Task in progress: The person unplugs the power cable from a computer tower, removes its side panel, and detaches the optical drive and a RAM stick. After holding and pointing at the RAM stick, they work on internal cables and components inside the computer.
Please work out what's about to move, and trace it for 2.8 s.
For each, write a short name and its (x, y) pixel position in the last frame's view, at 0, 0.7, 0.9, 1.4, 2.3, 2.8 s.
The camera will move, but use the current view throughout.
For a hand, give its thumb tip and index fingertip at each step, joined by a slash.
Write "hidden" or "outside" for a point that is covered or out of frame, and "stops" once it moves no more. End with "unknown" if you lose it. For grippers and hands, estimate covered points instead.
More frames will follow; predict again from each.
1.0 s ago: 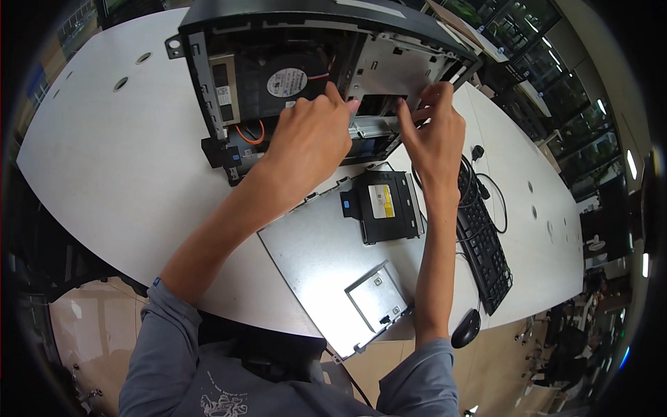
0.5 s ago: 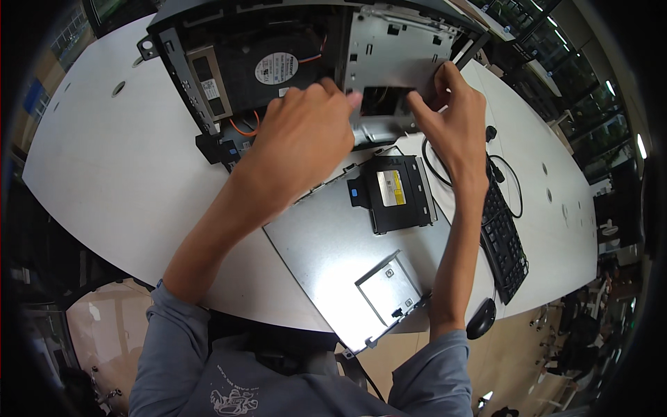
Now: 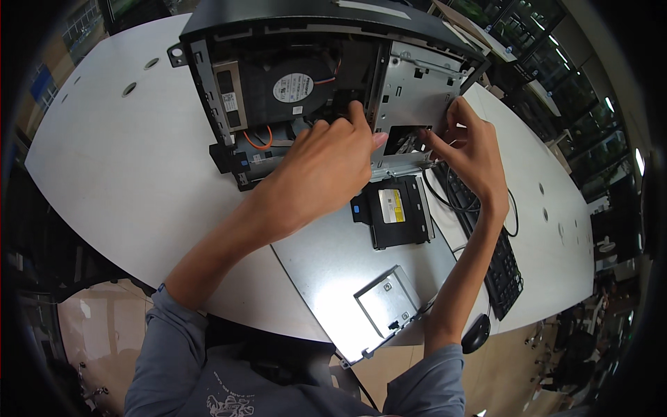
silver metal drive cage: (414, 113) (415, 100) (416, 100) (415, 101) (415, 99) (413, 93)
left hand: (380, 139)/(346, 117) (379, 111)/(348, 110) (380, 112)/(350, 107) (379, 114)/(350, 103) (380, 109)/(350, 109) (382, 109)/(350, 114)
right hand: (425, 134)/(450, 128) (425, 117)/(450, 112) (426, 118)/(450, 110) (426, 118)/(449, 109) (427, 115)/(448, 106) (438, 107)/(461, 106)

